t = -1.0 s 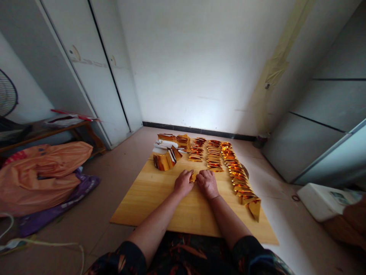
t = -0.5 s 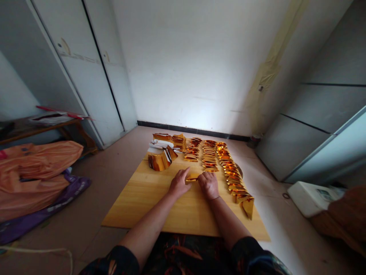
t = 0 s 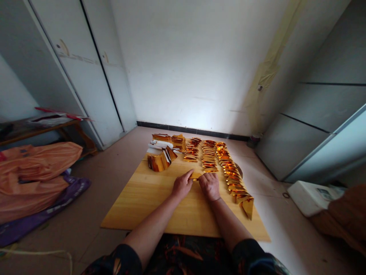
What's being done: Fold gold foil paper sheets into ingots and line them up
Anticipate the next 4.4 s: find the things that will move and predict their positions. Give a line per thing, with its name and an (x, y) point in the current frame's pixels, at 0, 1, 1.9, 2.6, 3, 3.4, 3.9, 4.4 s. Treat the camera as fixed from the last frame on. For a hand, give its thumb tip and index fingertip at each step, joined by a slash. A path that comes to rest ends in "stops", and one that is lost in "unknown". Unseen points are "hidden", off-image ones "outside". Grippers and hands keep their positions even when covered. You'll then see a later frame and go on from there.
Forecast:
folded gold foil piece: (196, 177) (205, 173) (212, 170) stops
left hand: (190, 180)/(194, 169) (189, 181)/(193, 172) (187, 182)/(192, 181) stops
right hand: (201, 176)/(201, 181) (212, 171)/(211, 175) (195, 163)/(195, 165) (194, 163)/(194, 165) stops

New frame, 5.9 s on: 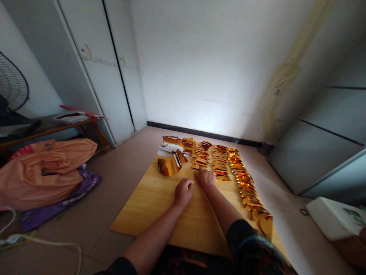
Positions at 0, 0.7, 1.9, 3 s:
left hand: (189, 185)/(194, 184) (189, 185)/(194, 185) (192, 174)/(195, 165) (190, 174)/(193, 169)
right hand: (197, 171)/(200, 171) (192, 172)/(196, 166) (201, 173)/(202, 171) (203, 177)/(200, 171)

